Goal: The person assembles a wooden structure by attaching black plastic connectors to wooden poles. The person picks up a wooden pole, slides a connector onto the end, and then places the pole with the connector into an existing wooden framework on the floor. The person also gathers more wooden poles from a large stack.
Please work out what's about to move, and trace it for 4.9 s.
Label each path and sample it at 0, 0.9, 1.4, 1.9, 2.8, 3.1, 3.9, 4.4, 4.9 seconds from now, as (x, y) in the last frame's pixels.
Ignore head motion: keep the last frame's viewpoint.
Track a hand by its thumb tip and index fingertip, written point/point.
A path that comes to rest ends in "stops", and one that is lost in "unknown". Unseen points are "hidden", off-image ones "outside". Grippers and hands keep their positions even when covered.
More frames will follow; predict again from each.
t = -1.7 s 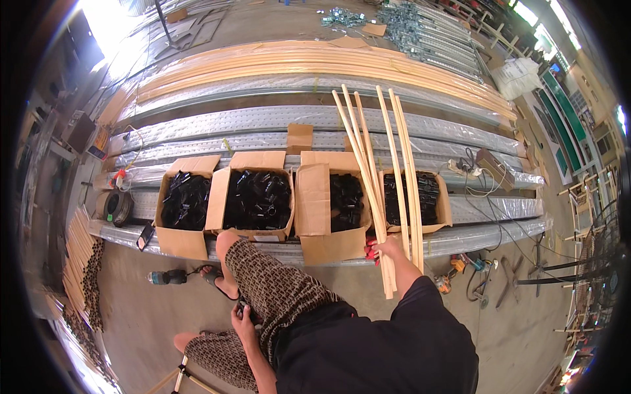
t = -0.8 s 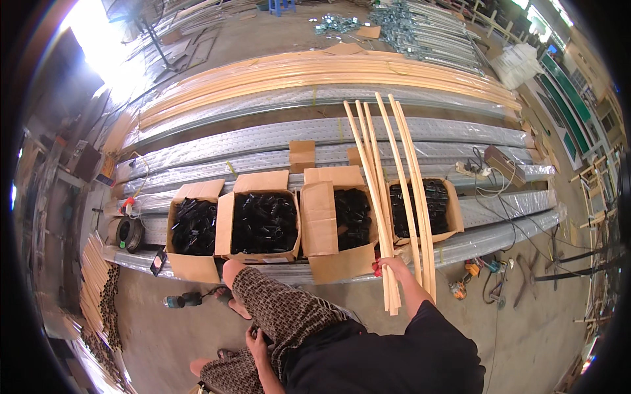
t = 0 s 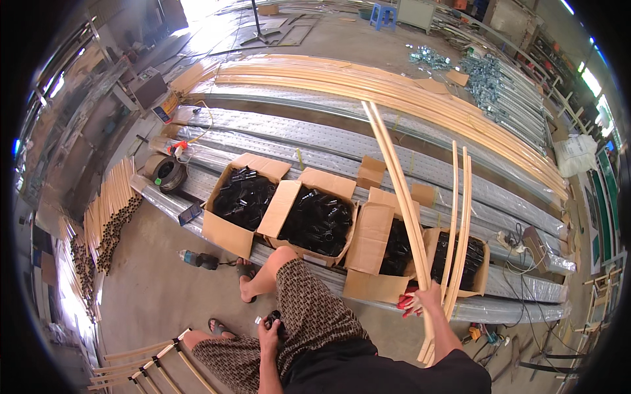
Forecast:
small bundle of wooden poles: (412, 225) (341, 170) (365, 186) (365, 186) (365, 186) hidden hidden hidden hidden
small bundle of wooden poles: (461, 236) (461, 236) (461, 236) (461, 231) (360, 181) (334, 159) (332, 166) stops
black plastic connector: (273, 321) (265, 341) (248, 343) (235, 333) (200, 362) outside (211, 328) (223, 265) (366, 222)
left hand: (277, 320)/(270, 316) (265, 340)/(259, 338) (253, 340)/(248, 336) (243, 333)/(233, 329) (206, 362)/(198, 359) outside (218, 331)/(206, 324) (214, 299)/(188, 277) (213, 350)/(207, 342)
right hand: (417, 290)/(423, 283) (404, 184)/(402, 177) (422, 215)/(430, 204) (438, 280)/(454, 280) (390, 203)/(394, 187) (368, 172)/(365, 158) (275, 247)/(269, 239) (220, 265)/(220, 254) (358, 220)/(366, 212)

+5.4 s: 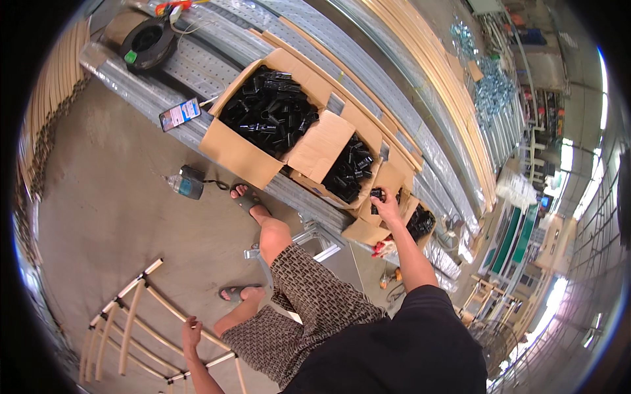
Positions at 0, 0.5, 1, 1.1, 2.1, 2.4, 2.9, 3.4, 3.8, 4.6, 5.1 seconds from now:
left hand: (199, 323)/(194, 317) (170, 328)/(163, 315) (206, 362)/(204, 358) (200, 369)/(198, 365) (149, 338)/(147, 333) (147, 331)/(151, 327) (77, 320)/(80, 316) (59, 320)/(61, 318) unknown
right hand: (371, 199)/(376, 189) (358, 224)/(359, 212) (327, 237)/(328, 226) (299, 261)/(299, 242) (356, 225)/(355, 228) (208, 144)/(222, 129) (51, 171)/(60, 164) unknown

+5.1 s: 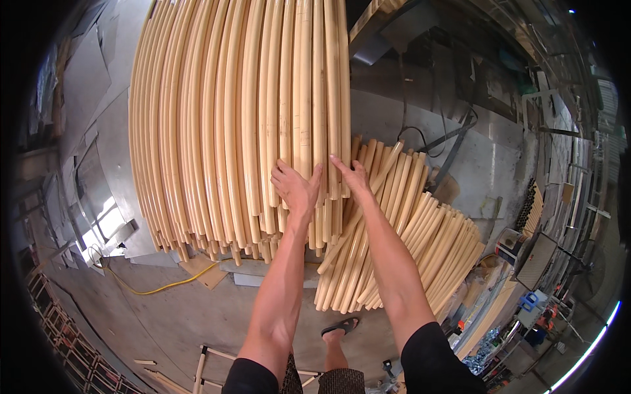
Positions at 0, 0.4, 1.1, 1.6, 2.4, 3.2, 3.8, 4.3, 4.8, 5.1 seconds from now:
large bundle of wooden poles: (314, 89) (314, 86) (319, 92) (317, 97) (324, 125) (322, 161) (340, 198) (361, 277) (347, 279) (347, 288)
left hand: (319, 167)/(281, 162) (319, 165)/(284, 163) (316, 172)/(281, 162) (321, 175)/(286, 162) (326, 260)/(304, 237) (306, 310)/(310, 295) (337, 350)/(328, 333) (354, 391)/(341, 369) outside/(319, 392) (279, 296)/(303, 284)
right hand: (331, 157)/(355, 162) (327, 160)/(347, 167) (325, 164)/(343, 169) (322, 172)/(337, 170) (335, 260)/(335, 247) (342, 249)/(327, 246) (351, 302)/(343, 272) outside/(351, 367) outside/(349, 368) outside/(357, 360)

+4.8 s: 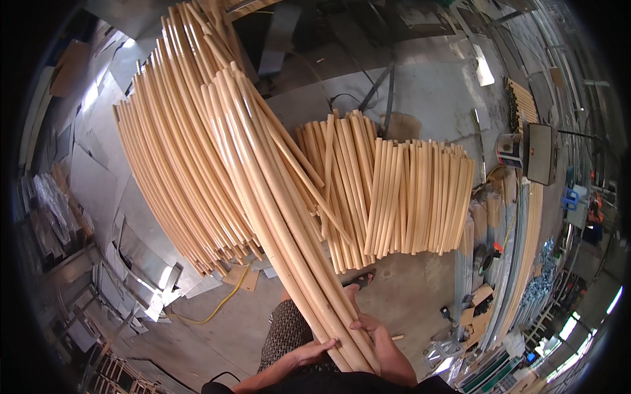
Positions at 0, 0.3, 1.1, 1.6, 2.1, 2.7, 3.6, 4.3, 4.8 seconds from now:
large bundle of wooden poles: (276, 222) (277, 226) (333, 310) (413, 374) (457, 359) (472, 355) (478, 360) (478, 350) (470, 341)
left hand: (332, 340)/(337, 338) (261, 255)/(284, 246) unknown
right hand: (349, 334)/(345, 305) (346, 332)/(345, 295) (354, 380)/(365, 349) (397, 393)/(407, 372) (439, 381)/(443, 367) (456, 383)/(455, 374) (461, 386)/(457, 381) (466, 368)/(463, 363) (468, 352)/(463, 348)

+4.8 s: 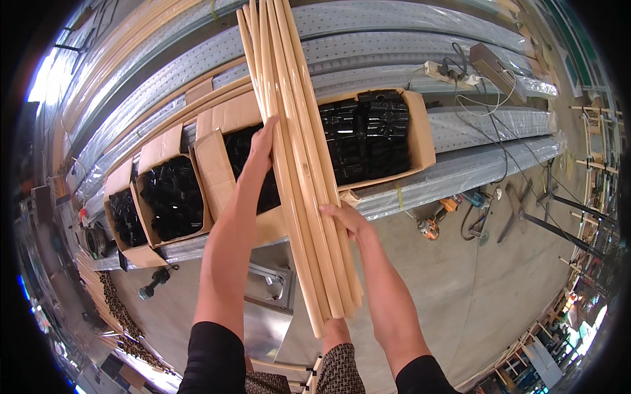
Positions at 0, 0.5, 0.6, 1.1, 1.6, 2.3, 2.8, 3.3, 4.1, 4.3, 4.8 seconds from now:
large bundle of wooden poles: (302, 163) (305, 132) (299, 129) (297, 115) stops
black plastic connector: hidden hidden hidden hidden hidden hidden hidden (284, 151) (224, 194) (161, 297) (189, 350)
left hand: (278, 116)/(284, 125) (306, 169)/(287, 158) (299, 191)/(287, 176) (239, 371)/(235, 362) outside (209, 355)/(213, 352) (199, 332)/(198, 327) (101, 374)/(102, 364) (140, 356)/(137, 341) (171, 319)/(153, 307) (186, 347)/(185, 345)
right hand: (320, 206)/(323, 200) (330, 194)/(339, 190) (326, 199)/(339, 188) (328, 312)/(344, 290) (250, 393)/(265, 385) (180, 309)/(194, 308) (220, 261)/(238, 264) (279, 158)/(283, 146) (227, 190)/(228, 189) (172, 282)/(170, 280) (267, 183)/(273, 172)

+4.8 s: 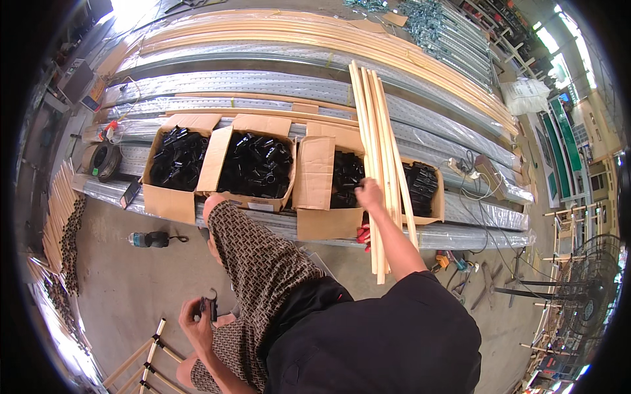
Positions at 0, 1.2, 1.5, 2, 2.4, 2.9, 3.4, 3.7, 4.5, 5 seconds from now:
black plastic connector: (207, 308) (208, 307) (177, 337) (188, 371) outside (202, 388) (200, 375) (200, 375) (203, 382) outside
single wooden pole: hidden (331, 88) (143, 81) (115, 305) (184, 325) (192, 344) (182, 349) (182, 349) (182, 349) (191, 351)
left hand: (206, 302)/(204, 300) (210, 302)/(209, 302) (178, 336)/(171, 333) (184, 372)/(180, 365) outside (205, 388)/(194, 386) (207, 377)/(189, 377) (208, 377)/(191, 377) (211, 383)/(192, 381) outside
right hand: (357, 190)/(362, 185) (346, 146)/(345, 149) (206, 149)/(215, 148) (189, 270)/(184, 258) (203, 264)/(194, 254) (198, 307)/(182, 298) (207, 371)/(195, 370) (207, 371)/(195, 371) (209, 378)/(196, 376) (198, 359)/(185, 353)

